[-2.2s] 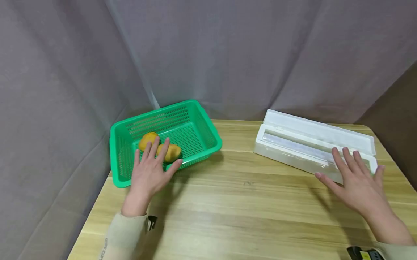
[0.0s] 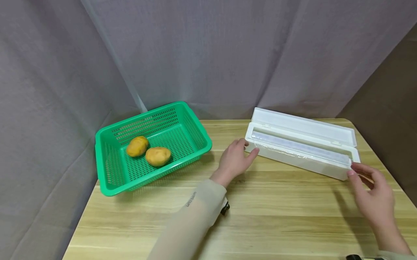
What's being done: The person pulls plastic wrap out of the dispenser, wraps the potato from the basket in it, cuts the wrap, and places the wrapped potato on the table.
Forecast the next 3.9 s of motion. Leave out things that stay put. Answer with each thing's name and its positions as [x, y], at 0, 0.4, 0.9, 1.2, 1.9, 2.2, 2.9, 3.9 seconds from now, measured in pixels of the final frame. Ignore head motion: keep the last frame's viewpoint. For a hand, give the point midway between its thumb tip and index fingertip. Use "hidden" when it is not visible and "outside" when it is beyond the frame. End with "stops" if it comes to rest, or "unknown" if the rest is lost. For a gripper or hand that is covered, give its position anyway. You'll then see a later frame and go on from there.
clear plastic wrap sheet: [300, 153] [302, 155] [303, 156] [302, 155] [304, 148] [305, 143] [308, 137] [317, 124]
left hand: [259, 147] [263, 146] [265, 147] [263, 147] [265, 138] [268, 132] [270, 121] [274, 100]
right hand: [356, 166] [372, 170] [355, 172] [352, 170] [358, 158] [359, 149] [369, 136] [394, 116]

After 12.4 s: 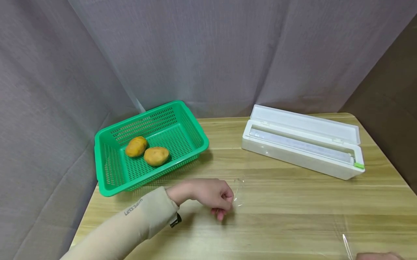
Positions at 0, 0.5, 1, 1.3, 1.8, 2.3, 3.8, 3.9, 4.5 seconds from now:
left hand: [231, 207] [235, 216] [234, 213] [239, 206] [245, 205] [244, 204] [231, 163] [227, 157] [184, 140]

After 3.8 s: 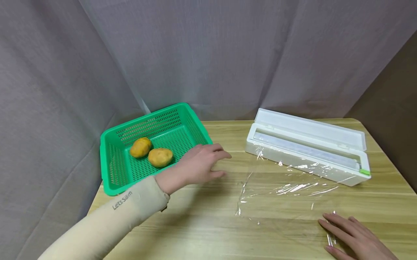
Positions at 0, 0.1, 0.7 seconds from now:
left hand: [235, 165] [230, 160] [189, 141]

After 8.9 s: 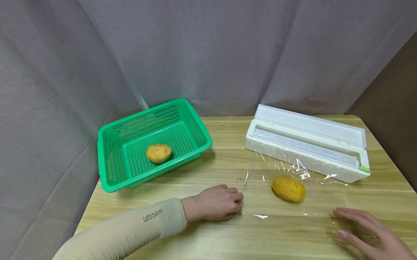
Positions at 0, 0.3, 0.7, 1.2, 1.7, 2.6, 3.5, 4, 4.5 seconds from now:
clear plastic wrap sheet: [294, 191] [294, 190] [294, 190] [294, 190] [294, 190] [296, 179] stops
left hand: [240, 211] [242, 211] [243, 212] [244, 210] [244, 203] [257, 166] [256, 164] [283, 182] [291, 182]
right hand: [339, 220] [346, 216] [328, 242] [329, 245] [332, 240] [346, 197] [337, 193] stops

